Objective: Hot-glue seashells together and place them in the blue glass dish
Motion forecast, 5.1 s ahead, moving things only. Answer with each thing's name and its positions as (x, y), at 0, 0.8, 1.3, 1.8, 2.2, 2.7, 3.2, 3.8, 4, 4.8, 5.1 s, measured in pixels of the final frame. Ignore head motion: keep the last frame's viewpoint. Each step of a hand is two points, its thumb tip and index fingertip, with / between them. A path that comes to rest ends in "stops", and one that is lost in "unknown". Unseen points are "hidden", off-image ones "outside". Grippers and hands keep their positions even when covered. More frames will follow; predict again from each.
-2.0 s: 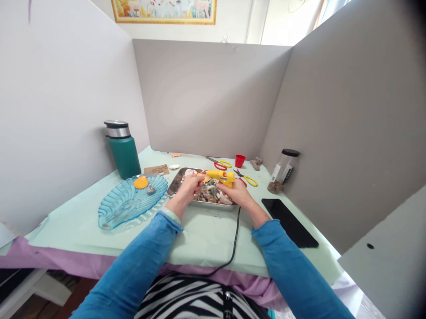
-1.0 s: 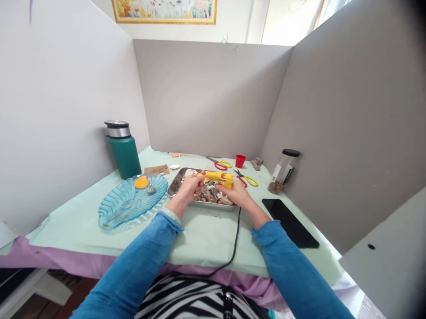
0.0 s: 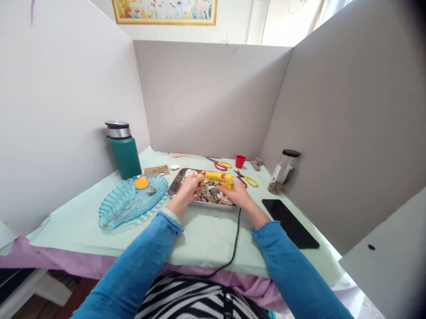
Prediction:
yellow hot glue gun: (222, 178) (222, 178) (221, 178) (222, 177) (223, 178) (222, 178) (223, 177) (224, 176) (223, 177) (212, 181) (210, 184)
peach seashell piece with red accent: (201, 177) (201, 177) (201, 177) (201, 177) (202, 177) (201, 177) (201, 177) (198, 173) (196, 171) stops
left hand: (208, 177)/(202, 180) (208, 178)/(202, 180) (208, 178)/(202, 180) (208, 180)/(203, 180) (208, 181)/(203, 181) (207, 180)/(202, 181) (208, 180)/(202, 181) (200, 174)/(195, 177) (198, 174)/(194, 176) (197, 168)/(193, 172) (198, 169)/(194, 174)
right hand: (217, 186)/(221, 191) (217, 186)/(221, 191) (217, 186)/(221, 191) (216, 186)/(220, 190) (217, 185)/(221, 190) (217, 185)/(221, 190) (217, 185)/(221, 190) (218, 184)/(220, 187) (217, 184)/(221, 184) (211, 190)/(216, 182) (215, 190)/(215, 184)

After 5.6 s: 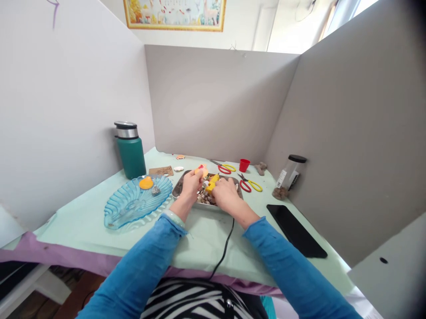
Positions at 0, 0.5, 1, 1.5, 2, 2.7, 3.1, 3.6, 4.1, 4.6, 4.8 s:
yellow hot glue gun: (212, 183) (221, 190) stops
peach seashell piece with red accent: (203, 171) (205, 171) (211, 176) (213, 177) (218, 179) stops
left hand: (205, 173)/(200, 176) (207, 171)/(203, 177) (215, 174)/(211, 180) (219, 176)/(216, 180) (223, 179)/(219, 186) (221, 177)/(218, 183) (221, 178)/(217, 187) (222, 178)/(216, 187) (219, 177)/(218, 185) stops
right hand: (215, 193)/(215, 197) (213, 188)/(211, 187) (224, 173)/(226, 173) (224, 175)/(225, 178) (224, 174)/(227, 178) (225, 175)/(226, 182) (226, 175)/(227, 183) stops

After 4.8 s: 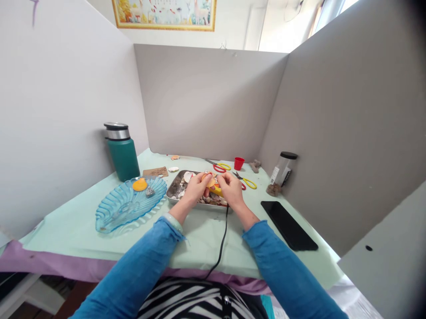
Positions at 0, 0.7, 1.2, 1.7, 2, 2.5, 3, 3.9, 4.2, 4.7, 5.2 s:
yellow hot glue gun: (215, 189) (210, 185) (225, 166) (224, 168) (221, 174) stops
peach seashell piece with red accent: (210, 179) (198, 172) stops
left hand: (214, 174)/(211, 182) (204, 170)/(202, 175) (205, 171)/(202, 176) (204, 173)/(201, 176) (201, 172)/(199, 175) (200, 171)/(199, 175) stops
right hand: (218, 176)/(220, 184) (213, 195)/(216, 185) (225, 171)/(225, 171) (218, 176)/(221, 184) (214, 184)/(216, 187) stops

